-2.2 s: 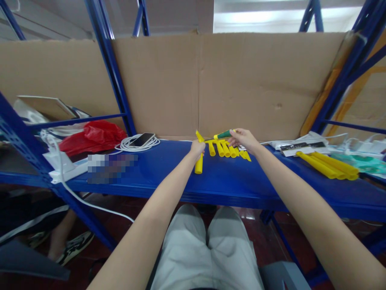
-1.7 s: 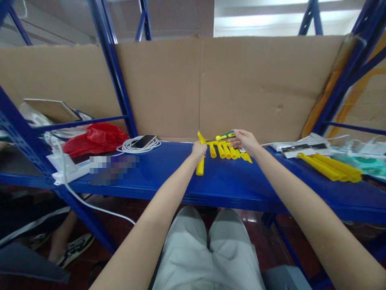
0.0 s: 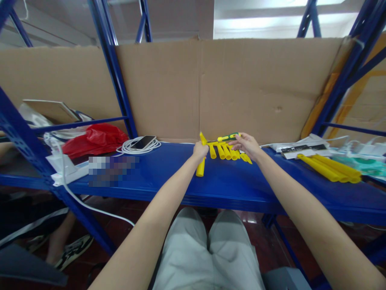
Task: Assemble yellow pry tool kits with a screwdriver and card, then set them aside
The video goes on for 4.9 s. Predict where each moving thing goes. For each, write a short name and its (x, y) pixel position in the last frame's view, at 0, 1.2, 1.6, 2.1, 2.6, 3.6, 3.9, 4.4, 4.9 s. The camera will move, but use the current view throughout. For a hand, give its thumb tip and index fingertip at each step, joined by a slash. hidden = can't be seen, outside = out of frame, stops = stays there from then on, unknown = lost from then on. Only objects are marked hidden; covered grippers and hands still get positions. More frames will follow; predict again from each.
right hand: (232, 133)/(233, 136) (234, 130)/(233, 133) (234, 136)/(231, 133) (233, 133)/(235, 138) (232, 131)/(231, 133) (232, 133)/(236, 144) (234, 133)/(237, 144) (238, 136)/(238, 145) (236, 139)/(234, 144)

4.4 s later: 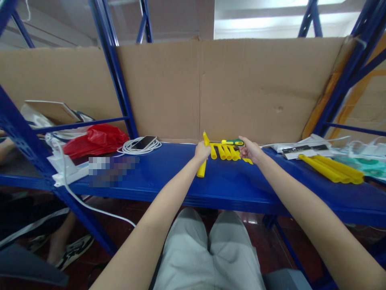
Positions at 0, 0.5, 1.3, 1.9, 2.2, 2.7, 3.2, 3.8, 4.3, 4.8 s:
green and yellow screwdriver: (230, 143) (228, 143) (227, 141) (228, 143) (228, 142) (235, 146) (233, 157) (235, 161) stops
right hand: (239, 137)/(239, 145) (236, 139)/(235, 145) (236, 137)/(235, 143) (235, 138)/(234, 143) (235, 138)/(235, 143) (242, 140)/(243, 145) (239, 154)/(241, 158) (237, 161)/(245, 164) (255, 152)/(254, 154) (260, 157)/(253, 157)

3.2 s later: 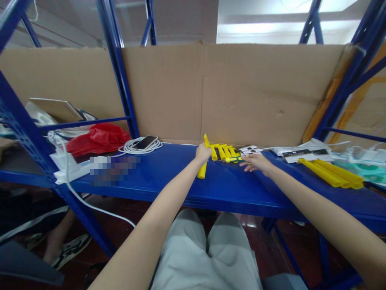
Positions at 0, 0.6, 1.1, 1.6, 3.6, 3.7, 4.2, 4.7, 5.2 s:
small metal strip: hidden hidden hidden hidden hidden hidden hidden (244, 147) (223, 146)
left hand: (209, 149)/(210, 148) (209, 149)/(210, 148) (209, 149)/(210, 148) (208, 150)/(210, 149) (211, 150)/(212, 149) (211, 149)/(212, 149) (213, 151)/(215, 151) (214, 156)/(218, 144) (213, 158)/(221, 147)
right hand: (239, 157)/(242, 160) (238, 163)/(246, 166) (255, 154)/(254, 156) (261, 160)/(254, 160) unknown

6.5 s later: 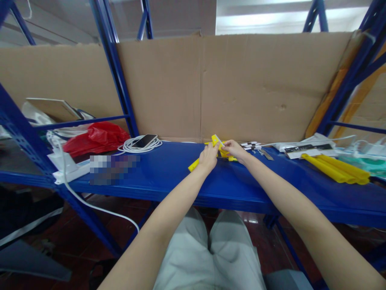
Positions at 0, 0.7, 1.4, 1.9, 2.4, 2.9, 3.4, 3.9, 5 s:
yellow T-shaped pry tool handle: (205, 156) (214, 150) (214, 150) (214, 157) (217, 159) stops
left hand: (211, 153)/(218, 142) (212, 154)/(224, 144) (213, 155)/(224, 145) (219, 153)/(216, 137) (224, 157)/(219, 140) stops
right hand: (221, 148)/(223, 146) (225, 146)/(225, 145) (227, 145)/(227, 144) (263, 151)/(263, 153) (264, 154)/(265, 152) (260, 154)/(261, 153) (258, 155)/(257, 153) (257, 154)/(254, 156) (225, 142)/(226, 143)

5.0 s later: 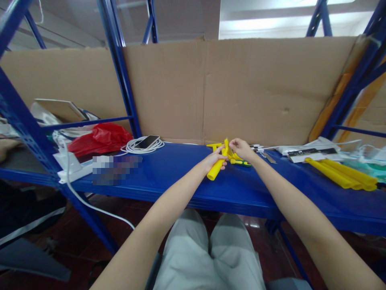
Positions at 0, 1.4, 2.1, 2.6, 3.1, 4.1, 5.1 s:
green and yellow screwdriver: (239, 163) (239, 163) (240, 162) (241, 149) (252, 136) (246, 136) (240, 141)
left hand: (229, 158)/(227, 144) (228, 155)/(227, 142) (224, 152)/(219, 140) (223, 153)/(219, 140) (222, 153)/(217, 141) (223, 153)/(220, 143) (220, 156)/(215, 144)
right hand: (227, 144)/(228, 146) (226, 140)/(229, 144) (245, 167)/(244, 162) (240, 147)/(244, 148) (259, 123)/(260, 131) (252, 124)/(254, 133) (244, 134)/(246, 139)

